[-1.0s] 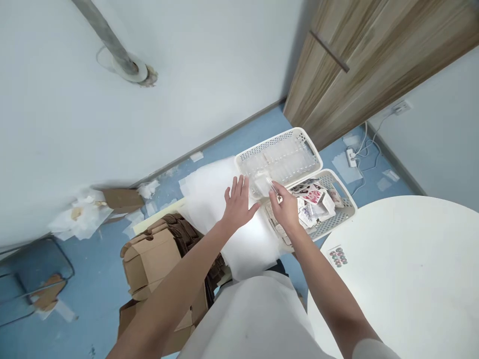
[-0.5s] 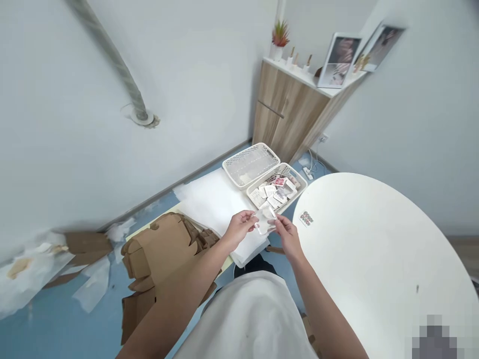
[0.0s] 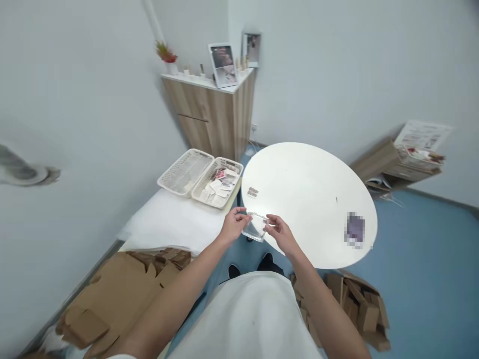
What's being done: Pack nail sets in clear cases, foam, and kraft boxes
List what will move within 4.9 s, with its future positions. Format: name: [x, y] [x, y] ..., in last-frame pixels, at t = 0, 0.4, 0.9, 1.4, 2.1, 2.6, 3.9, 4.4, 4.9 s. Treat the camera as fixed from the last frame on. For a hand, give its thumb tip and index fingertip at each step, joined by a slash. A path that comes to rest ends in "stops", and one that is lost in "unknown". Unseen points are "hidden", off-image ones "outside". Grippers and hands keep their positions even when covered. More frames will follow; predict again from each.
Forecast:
clear plastic hinged case: [255, 226] [300, 235] [324, 221] [323, 213] [321, 219] [320, 217] [316, 220] [305, 217] [304, 224]
left hand: [252, 216]/[247, 211] [306, 225]/[299, 216] [323, 219]/[315, 216] [321, 214]/[315, 213] [319, 228]/[313, 206] [321, 226]/[314, 208] [310, 224]/[308, 219] [300, 227]/[297, 221] [297, 231]/[295, 225]
right hand: [266, 226]/[266, 218] [310, 227]/[305, 219] [337, 220]/[332, 213] [333, 217]/[332, 212] [332, 216]/[328, 213] [326, 229]/[326, 211] [329, 212]/[323, 213] [321, 221]/[317, 218] [309, 235]/[310, 229]

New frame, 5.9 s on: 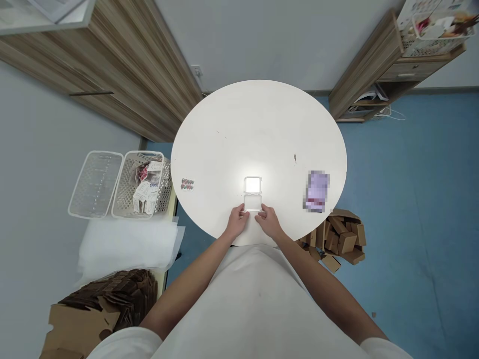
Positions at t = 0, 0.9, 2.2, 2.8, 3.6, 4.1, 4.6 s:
card of dark press-on nails: [187, 183] [187, 183] [188, 188] [240, 207] [253, 204] stops
left hand: [248, 213]/[248, 206] [214, 210]/[215, 206] [185, 194]/[185, 180] [234, 216]/[235, 197] [246, 213]/[249, 196] [247, 214]/[248, 193] [248, 209]/[245, 200]

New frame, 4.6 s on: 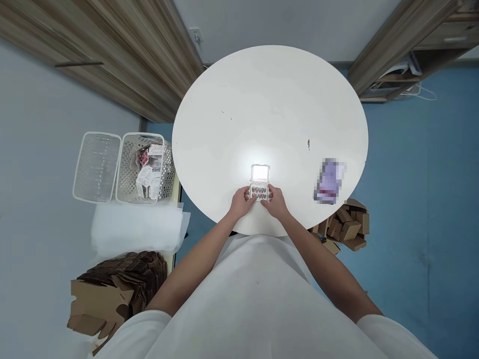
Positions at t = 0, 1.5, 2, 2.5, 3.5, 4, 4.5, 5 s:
clear plastic hinged case: [260, 183] [228, 225] [236, 224] [255, 217] [229, 201] [187, 174] [187, 162] [187, 161]
card of dark press-on nails: [259, 192] [225, 230] [234, 227] [254, 218] [228, 201] [187, 174] [187, 162] [187, 161]
left hand: [254, 199]/[251, 189] [215, 225]/[224, 217] [223, 224]/[231, 214] [239, 220]/[247, 212] [221, 213]/[218, 196] [186, 183]/[181, 169] [184, 174]/[177, 161] [184, 177]/[176, 162]
right hand: [263, 202]/[267, 185] [236, 224]/[235, 214] [247, 226]/[248, 210] [263, 229]/[265, 213] [234, 207]/[240, 198] [189, 181]/[196, 169] [191, 173]/[197, 158] [191, 179]/[200, 159]

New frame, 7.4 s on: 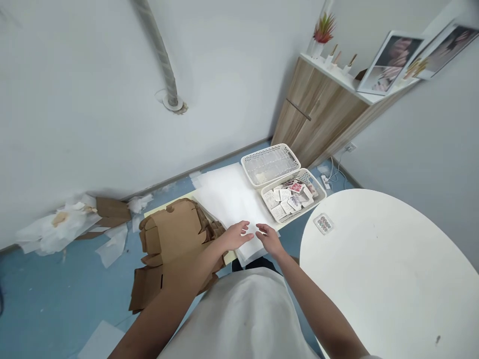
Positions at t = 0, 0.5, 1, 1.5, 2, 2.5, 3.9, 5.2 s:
white foam sheet: [236, 204] [232, 200] [233, 198] [233, 197] [242, 221] [303, 277] [399, 327] [389, 302]
left hand: [253, 236]/[250, 225] [251, 217]/[246, 215] [250, 212]/[247, 212] [247, 217]/[245, 215] [247, 235]/[244, 227] unknown
right hand: [257, 233]/[256, 226] [251, 220]/[254, 208] [252, 216]/[250, 208] [254, 217]/[251, 203] [266, 232]/[258, 221] [330, 304]/[325, 286] [366, 346]/[377, 336] [365, 326]/[379, 320]

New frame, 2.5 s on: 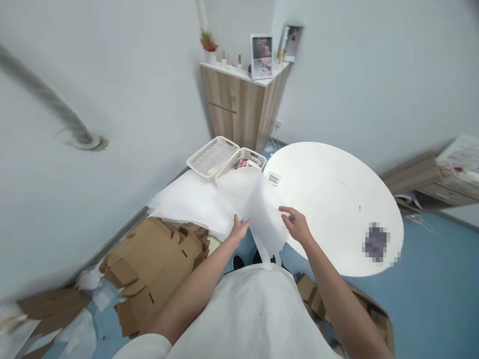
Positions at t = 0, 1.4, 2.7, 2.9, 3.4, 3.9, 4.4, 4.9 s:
clear plastic hinged case: [274, 179] [274, 179] [274, 179] [274, 179] [273, 179] [299, 188] [322, 220] [320, 222]
card of dark press-on nails: [274, 179] [274, 179] [274, 179] [274, 179] [273, 179] [299, 188] [323, 220] [320, 224]
white foam sheet: [256, 207] [331, 211] [319, 198] stops
right hand: [283, 216]/[278, 210] [327, 237]/[331, 227] [321, 225]/[327, 217] [308, 210]/[313, 203] [281, 179]/[279, 180] [302, 194]/[303, 189] [326, 233]/[326, 223] [322, 237]/[323, 226]

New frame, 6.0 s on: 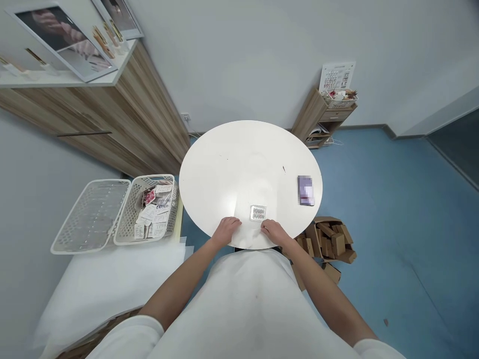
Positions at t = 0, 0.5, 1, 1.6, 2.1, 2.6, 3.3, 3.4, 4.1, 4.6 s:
clear plastic hinged case: [258, 212] [258, 212] [258, 212] [255, 223] [252, 233] [250, 225] [251, 223] [252, 222] [250, 224] [251, 212]
white foam sheet: [256, 206] [256, 193] [257, 185] [256, 195] [252, 210] [249, 209] [249, 208] [250, 208] [251, 209] [249, 205]
left hand: [238, 235]/[244, 226] [240, 215]/[239, 217] [240, 215]/[248, 214] [250, 233]/[252, 223] [247, 241]/[249, 235] [239, 223]/[239, 224] [231, 224]/[230, 225] [230, 223]/[229, 217] [248, 232]/[248, 222] [236, 211]/[234, 216]
right hand: [263, 229]/[261, 231] [269, 216]/[267, 216] [269, 219]/[262, 218] [257, 234]/[257, 224] [254, 242]/[256, 236] [258, 222]/[256, 220] [264, 218]/[263, 216] [265, 218]/[265, 211] [256, 234]/[254, 225] [261, 211]/[262, 212]

